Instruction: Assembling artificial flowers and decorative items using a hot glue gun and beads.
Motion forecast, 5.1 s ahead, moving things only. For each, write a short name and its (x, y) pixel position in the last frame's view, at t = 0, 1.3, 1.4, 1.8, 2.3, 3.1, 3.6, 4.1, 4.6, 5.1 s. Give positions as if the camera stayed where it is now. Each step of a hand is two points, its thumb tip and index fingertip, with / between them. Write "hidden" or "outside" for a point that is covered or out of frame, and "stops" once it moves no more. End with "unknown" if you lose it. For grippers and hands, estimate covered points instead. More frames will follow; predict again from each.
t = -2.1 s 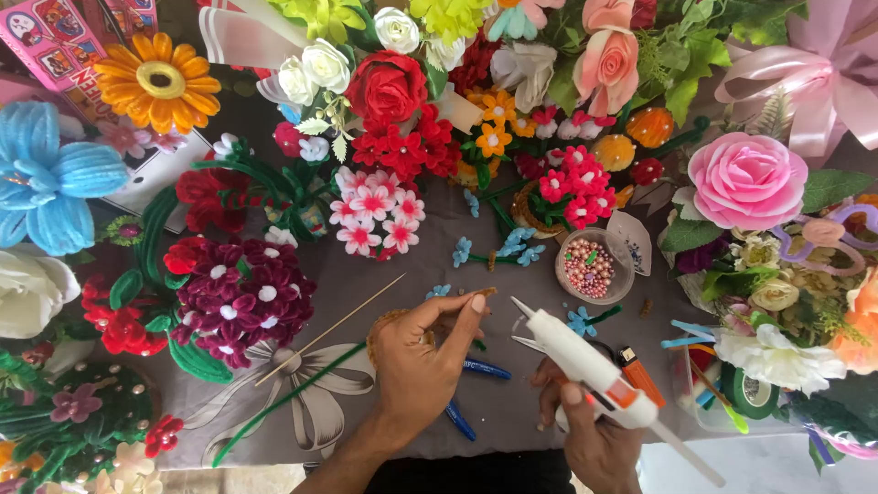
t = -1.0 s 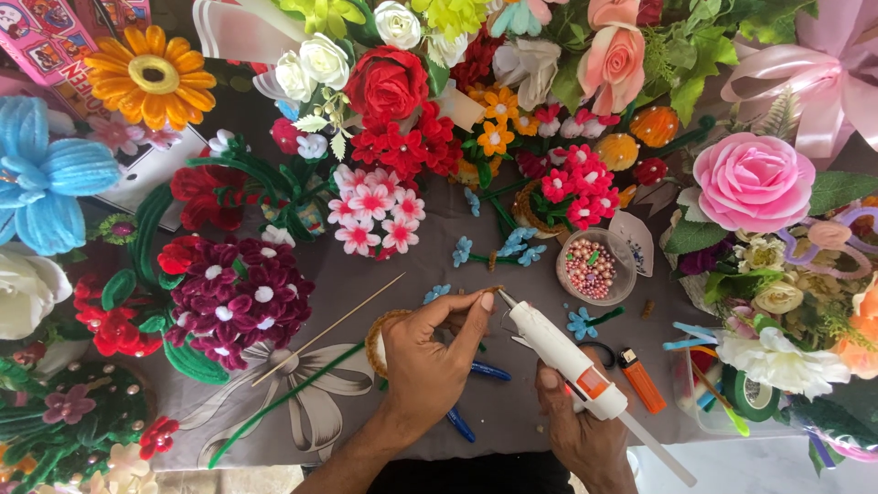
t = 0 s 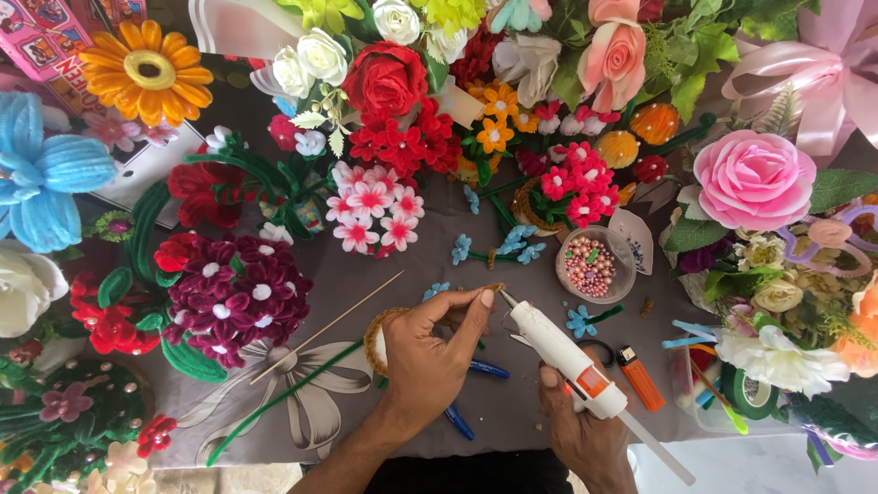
white hot glue gun: (573, 362) (570, 361) (570, 361) (570, 361) (573, 361) (559, 338) (556, 337) (555, 344) (551, 360) (551, 360)
small tan pipe-cleaner basket: (383, 342) (383, 342) (383, 342) (383, 342) (383, 342) (383, 342) (383, 342) (383, 342) (383, 342) (404, 328)
small brown pipe-cleaner piece: (494, 287) (493, 287) (494, 287) (493, 287) (493, 288) (408, 327) (405, 334) (401, 335) (357, 370) (363, 363)
left hand: (488, 298)/(493, 293) (488, 297)/(493, 294) (488, 299)/(493, 293) (487, 298)/(493, 295) (487, 299)/(493, 298) (400, 333)/(408, 342) (397, 342)/(400, 349) (392, 343)/(398, 356) (344, 372)/(357, 374) (347, 372)/(361, 371)
right hand: (546, 374)/(565, 360) (541, 373)/(559, 377) (543, 376)/(560, 366) (541, 378)/(567, 359) (547, 376)/(569, 354) (546, 338)/(526, 366) (549, 337)/(524, 364) (545, 375)/(591, 414) (431, 392)/(373, 312) (414, 366)/(421, 286)

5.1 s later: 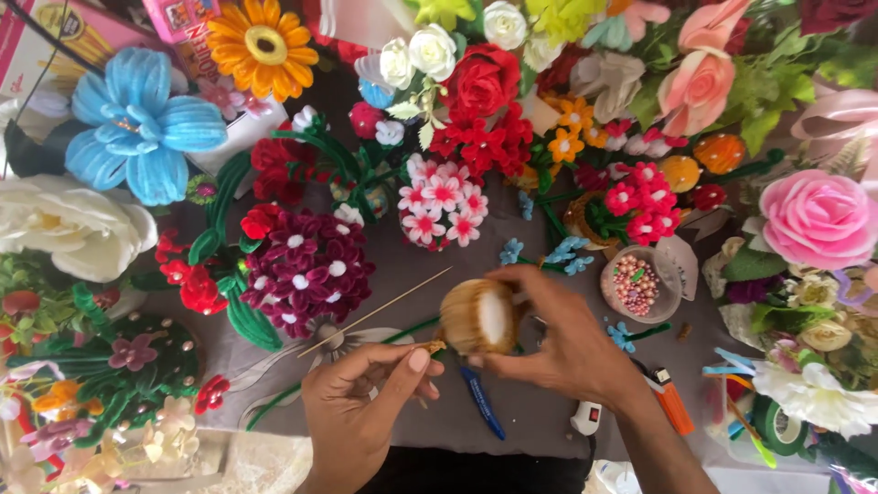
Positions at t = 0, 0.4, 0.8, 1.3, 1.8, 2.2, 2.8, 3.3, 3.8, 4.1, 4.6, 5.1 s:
small tan pipe-cleaner basket: (480, 318) (611, 314) (644, 313) (632, 303) (628, 300) (631, 301) (632, 301) (630, 299) (629, 299) (630, 300) (624, 300) (620, 298)
small brown pipe-cleaner piece: (432, 347) (530, 304) (575, 299) (570, 300) (569, 302) (568, 299) (566, 297) stops
left hand: (419, 354)/(428, 355) (521, 310)/(526, 309) (569, 301)/(571, 304) (567, 300)/(568, 306) (568, 301)/(569, 306) (566, 297)/(569, 304) (563, 295)/(568, 303) (560, 291)/(570, 302) (553, 293)/(570, 299) (556, 297)/(568, 305) stops
right hand: (473, 358)/(483, 282) (588, 349)/(609, 264) (630, 346)/(639, 278) (615, 335)/(627, 272) (610, 327)/(623, 268) (607, 324)/(623, 269) (607, 325)/(624, 267) (610, 321)/(621, 265) (614, 321)/(618, 265) (615, 320)/(621, 264) (604, 316)/(617, 265) (593, 304)/(615, 256)

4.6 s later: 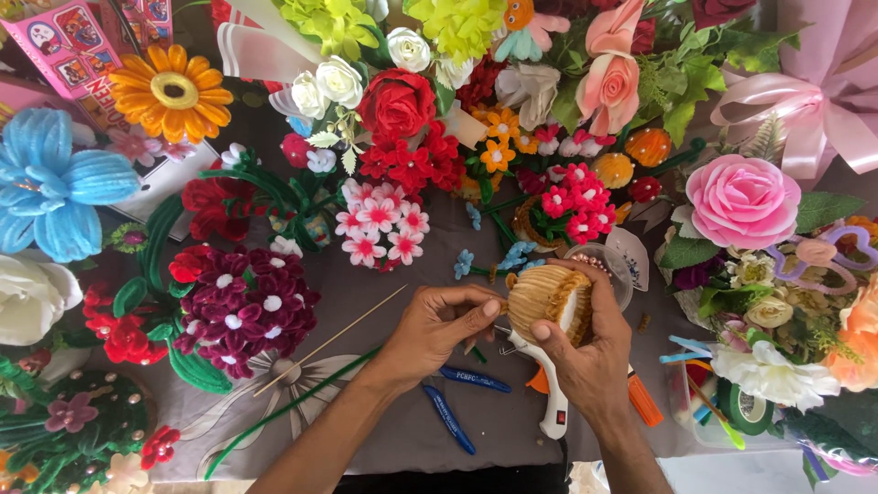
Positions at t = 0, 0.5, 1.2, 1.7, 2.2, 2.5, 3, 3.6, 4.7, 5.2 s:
right hand: (540, 322)/(555, 269) (531, 310)/(552, 259) (532, 306)/(550, 263) (522, 306)/(543, 264) (518, 310)/(538, 266) stops

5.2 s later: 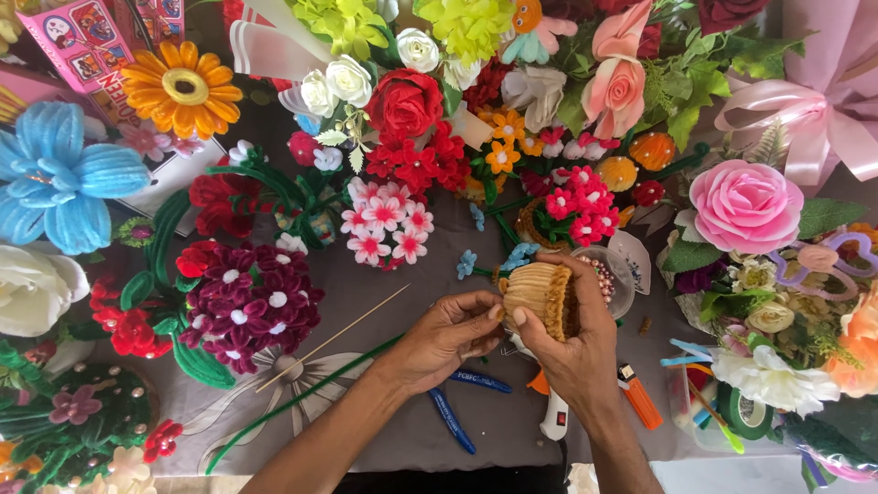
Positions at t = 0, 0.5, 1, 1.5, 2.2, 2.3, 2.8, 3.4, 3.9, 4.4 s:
small tan pipe-cleaner basket: (538, 299) (538, 300) (537, 301) (537, 301) (538, 302) (538, 302) (538, 304) (531, 307) (492, 276) (501, 288)
left hand: (500, 314)/(507, 314) (498, 315)/(505, 313) (499, 316)/(506, 313) (498, 317)/(505, 313) (499, 317)/(504, 315) (500, 318)/(504, 315) (500, 317)/(505, 319) (471, 274)/(521, 295) (461, 272)/(484, 263) (478, 282)/(497, 257)
right hand: (521, 305)/(539, 263) (519, 305)/(539, 263) (520, 306)/(538, 264) (521, 307)/(538, 264) (521, 308)/(537, 265) (520, 308)/(537, 265) (525, 308)/(538, 268) (532, 327)/(528, 256) (515, 318)/(533, 251) (509, 323)/(535, 264)

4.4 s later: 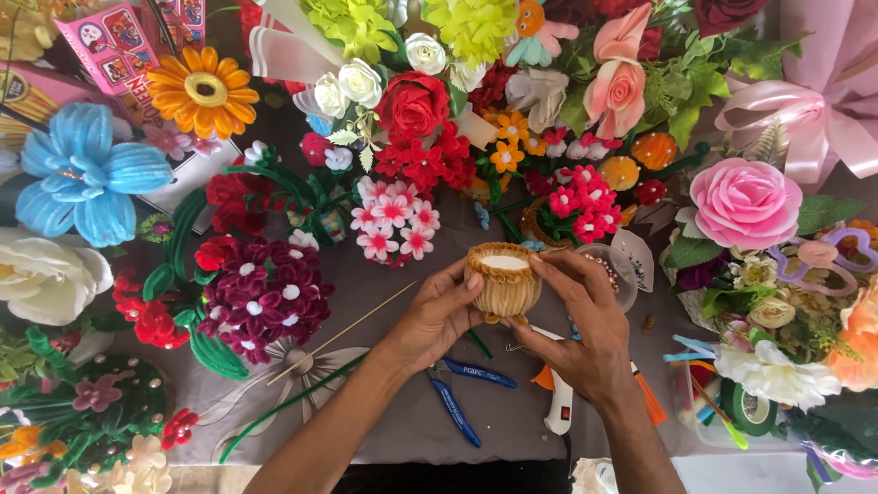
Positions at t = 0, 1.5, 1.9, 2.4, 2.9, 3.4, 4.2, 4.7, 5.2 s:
small tan pipe-cleaner basket: (503, 281) (505, 293) (503, 297) (492, 299) (495, 300) (496, 293) (489, 282) (490, 286) (492, 289)
left hand: (481, 276)/(500, 253) (486, 284)/(505, 262) (484, 283)/(510, 258) (493, 291)/(508, 255) (476, 279)/(506, 251) (505, 312)/(490, 234) (500, 290)/(495, 237) (493, 284)/(499, 245) (496, 286)/(508, 259)
right hand: (512, 315)/(536, 257) (521, 324)/(539, 270) (520, 325)/(538, 277) (509, 329)/(523, 282) (510, 333)/(526, 286) (514, 333)/(538, 284) (512, 327)/(532, 284) (513, 324)/(526, 294) (517, 320)/(529, 291)

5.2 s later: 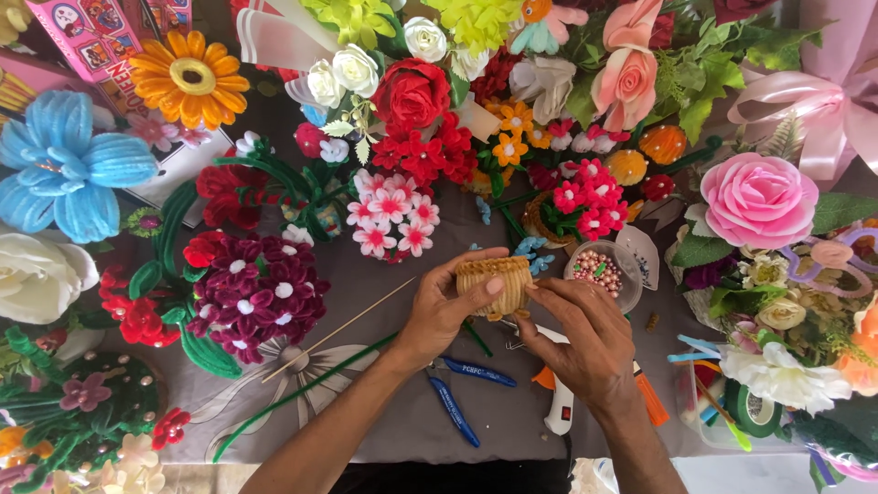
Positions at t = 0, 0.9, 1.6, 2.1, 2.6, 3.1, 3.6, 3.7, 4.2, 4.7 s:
small tan pipe-cleaner basket: (494, 287) (496, 299) stops
left hand: (498, 284)/(510, 255) (504, 297)/(516, 260) (500, 259)/(517, 294) (501, 277)/(519, 319) (503, 279)/(509, 331) (500, 278)/(508, 330) (497, 269)/(511, 317) (496, 266)/(511, 316) (495, 295)/(513, 268) (502, 303)/(518, 251)
right hand: (518, 318)/(532, 289) (516, 325)/(533, 279) (518, 307)/(522, 295) (516, 313)/(528, 305) (511, 315)/(525, 304) (512, 316)/(524, 300) (511, 311)/(524, 298) (522, 313)/(523, 303) (497, 345)/(540, 276) (489, 341)/(521, 271)

